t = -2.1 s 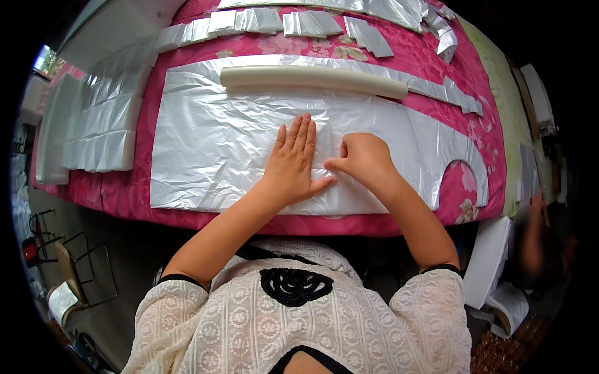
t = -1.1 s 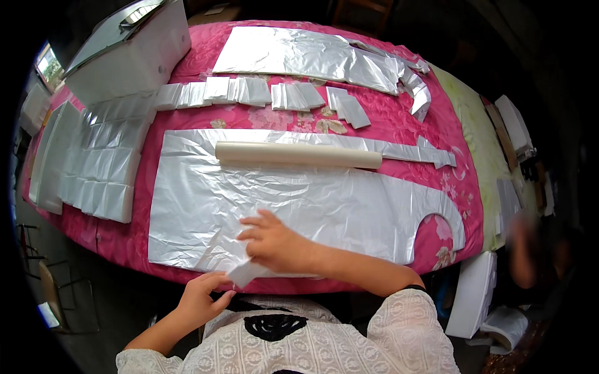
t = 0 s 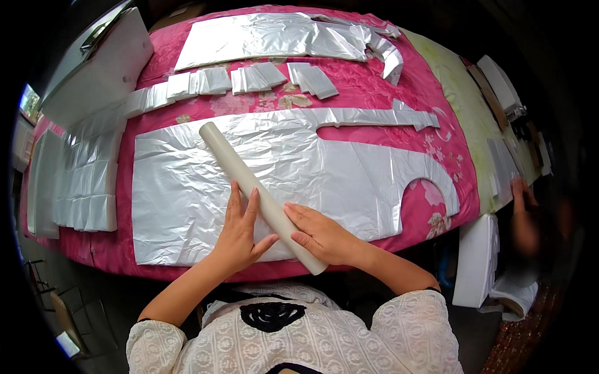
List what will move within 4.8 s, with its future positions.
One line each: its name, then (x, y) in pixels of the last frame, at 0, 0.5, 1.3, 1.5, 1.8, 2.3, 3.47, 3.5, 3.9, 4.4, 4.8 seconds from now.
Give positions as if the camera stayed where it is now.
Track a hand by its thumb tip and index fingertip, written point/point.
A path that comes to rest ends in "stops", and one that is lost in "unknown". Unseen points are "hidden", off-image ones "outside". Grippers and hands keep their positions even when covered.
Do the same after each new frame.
white plastic tube: (260, 198) (317, 199) (312, 200) (309, 203) (317, 206) (319, 209) (317, 204) (317, 204) (321, 209) (274, 209) (204, 217)
translucent white plastic bag: (281, 182) (255, 177) (277, 208) (248, 200) (238, 197) (238, 194) (227, 186) (225, 187) (223, 194) (212, 199) (176, 214)
left hand: (273, 237)/(258, 191) (334, 237)/(333, 199) (258, 211)/(260, 213) (199, 205)/(200, 206) (176, 199)/(179, 197) (299, 212)/(298, 179) (308, 216)/(302, 181) (308, 216)/(302, 180) (308, 233)/(297, 182) (222, 247)/(206, 204) (165, 290)/(149, 262)
right hand: (294, 236)/(290, 205) (434, 172)/(435, 162) (299, 272)/(307, 259) (312, 275)/(334, 265) (325, 278)/(336, 274) (323, 281)/(336, 278) (158, 210)/(166, 173) (154, 225)/(160, 186) (283, 209)/(277, 171) (245, 267)/(229, 238) (193, 231)/(179, 206)

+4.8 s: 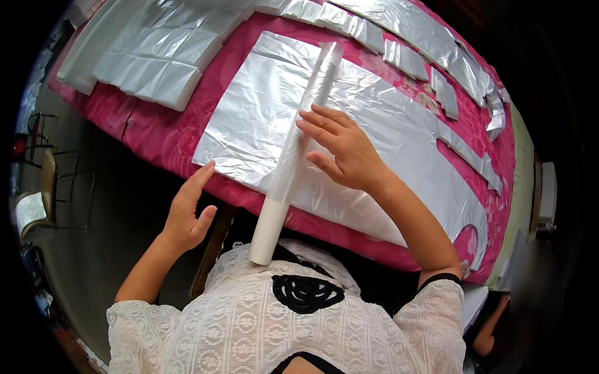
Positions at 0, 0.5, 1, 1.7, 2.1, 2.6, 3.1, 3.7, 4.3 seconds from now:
white plastic tube: (295, 150) (239, 122) (278, 120) (309, 142) (306, 146) (295, 188) (292, 189) (294, 233) (351, 168)
translucent white plastic bag: (285, 131) (242, 109) (289, 95) (332, 116) (336, 112) (326, 167) (328, 171) (387, 160) (371, 155)
left hand: (219, 207)/(213, 166) (229, 213)/(203, 171) (260, 222)/(255, 192) (310, 232)/(306, 217) (296, 194)/(295, 187) (279, 232)/(280, 227) (275, 239)/(275, 227) (231, 253)/(242, 234) (327, 241)/(353, 201)
right hand: (302, 160)/(297, 125) (219, 105)/(228, 71) (269, 76)/(280, 70) (315, 115)/(311, 102) (297, 140)/(305, 130) (408, 117)/(402, 117) (375, 124)/(371, 128) (450, 134)/(446, 136) (407, 111)/(404, 111)

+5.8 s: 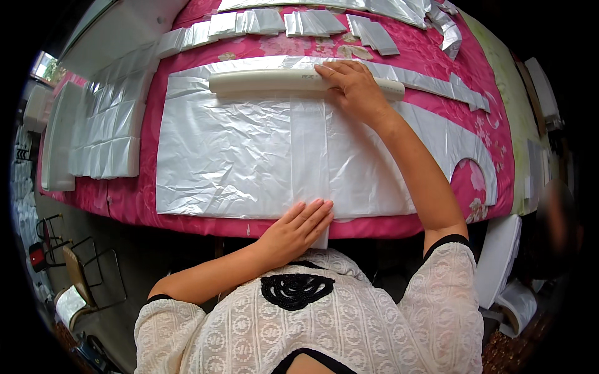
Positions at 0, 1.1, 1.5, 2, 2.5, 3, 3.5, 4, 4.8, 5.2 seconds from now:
translucent white plastic bag: (310, 154) (309, 167) (309, 166) (311, 143) (310, 141) (311, 141) (309, 178) (300, 152) stops
left hand: (307, 236)/(327, 214) (292, 209)/(307, 190) (291, 195)/(302, 174) (312, 195)/(307, 152) (314, 194)/(308, 152) (297, 173)/(308, 148) (291, 209)/(304, 185) (289, 163)/(270, 133) (330, 184)/(298, 128) (304, 190)/(286, 144)
right hand: (334, 93)/(318, 70) (337, 207)/(316, 186) (328, 185)/(324, 176) (323, 154)/(328, 165) (321, 168)/(316, 136) (338, 152)/(313, 135) (327, 190)/(314, 186) (314, 153)/(323, 164) (312, 160)/(327, 163) (317, 162)/(322, 139)

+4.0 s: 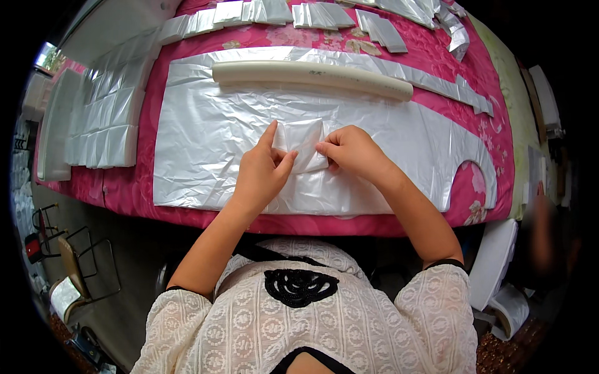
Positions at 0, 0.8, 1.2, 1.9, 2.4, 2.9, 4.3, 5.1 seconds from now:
white plastic tube: (314, 75) (314, 75) (314, 75) (314, 75) (314, 75) (314, 75) (370, 152) (364, 152)
translucent white plastic bag: (303, 146) (304, 144) (307, 145) (381, 66) (414, 33) (416, 42) stops
translucent white plastic bag: (281, 131) (281, 131) (281, 131) (281, 131) (281, 131) (281, 131) (390, 149) (352, 157)
left hand: (292, 157)/(274, 125) (333, 180)/(302, 121) (306, 185)/(290, 137) (246, 244)/(249, 240) (256, 229)/(257, 214) (257, 224)/(261, 207) (379, 191)/(388, 143) (349, 190)/(345, 175)
right hand: (318, 147)/(327, 159) (316, 154)/(331, 158) (321, 157)/(327, 133) (237, 242)/(224, 217) (421, 37)/(421, 40) (392, 59)/(394, 47) (454, 160)/(464, 162) (349, 210)/(355, 185)

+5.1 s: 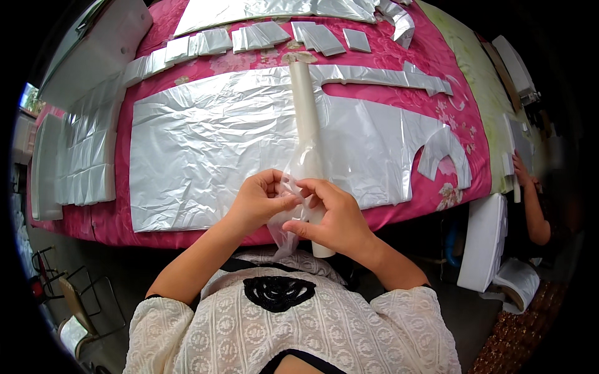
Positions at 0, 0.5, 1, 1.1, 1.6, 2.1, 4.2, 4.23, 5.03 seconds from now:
white plastic tube: (311, 157) (311, 157) (311, 158) (312, 158) (318, 160) (315, 160) (267, 163) (255, 163) (152, 179)
translucent white plastic bag: (285, 164) (299, 156) (255, 160) (243, 156) (246, 154) (244, 150) (214, 151) (210, 151) (143, 169)
left hand: (297, 196)/(294, 182) (293, 191)/(290, 176) (237, 182)/(236, 164) (199, 177)/(198, 160) (236, 167)/(238, 137) (304, 188)/(299, 148) (212, 188)/(192, 147) (195, 187)/(176, 150) (176, 249)/(146, 235)
right hand: (297, 215)/(300, 190) (464, 153)/(465, 149) (314, 249)/(324, 241) (319, 248)/(328, 241) (324, 249)/(333, 243) (319, 184)/(332, 186) (238, 219)/(224, 189) (222, 232)/(209, 205) (125, 170)/(119, 145)

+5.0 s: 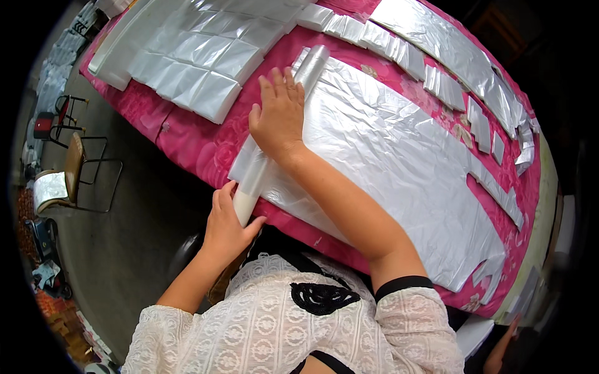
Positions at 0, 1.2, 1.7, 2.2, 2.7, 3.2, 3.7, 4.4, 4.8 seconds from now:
white plastic tube: (274, 133) (365, 181) (338, 217) (335, 215) (301, 236) (382, 218) (381, 211) (413, 207) (425, 148)
translucent white plastic bag: (279, 120) (398, 163) (366, 206) (371, 206) (438, 191) (391, 189) (395, 188) (390, 204) (392, 199)
left hand: (257, 217)/(233, 183) (322, 260)/(339, 246) (307, 265)/(304, 263) (299, 266)/(299, 255) (244, 271)/(251, 259) (363, 218)/(375, 190) (353, 273)/(379, 236) (351, 270)/(381, 240) (355, 262)/(379, 248)
right hand: (256, 106)/(267, 76) (379, 170)/(379, 145) (451, 149)/(448, 146) (421, 169)/(418, 174) (491, 182)/(487, 185) (441, 141)/(438, 143) (433, 158)/(436, 146) (421, 225)/(430, 203) (427, 159)/(432, 137)

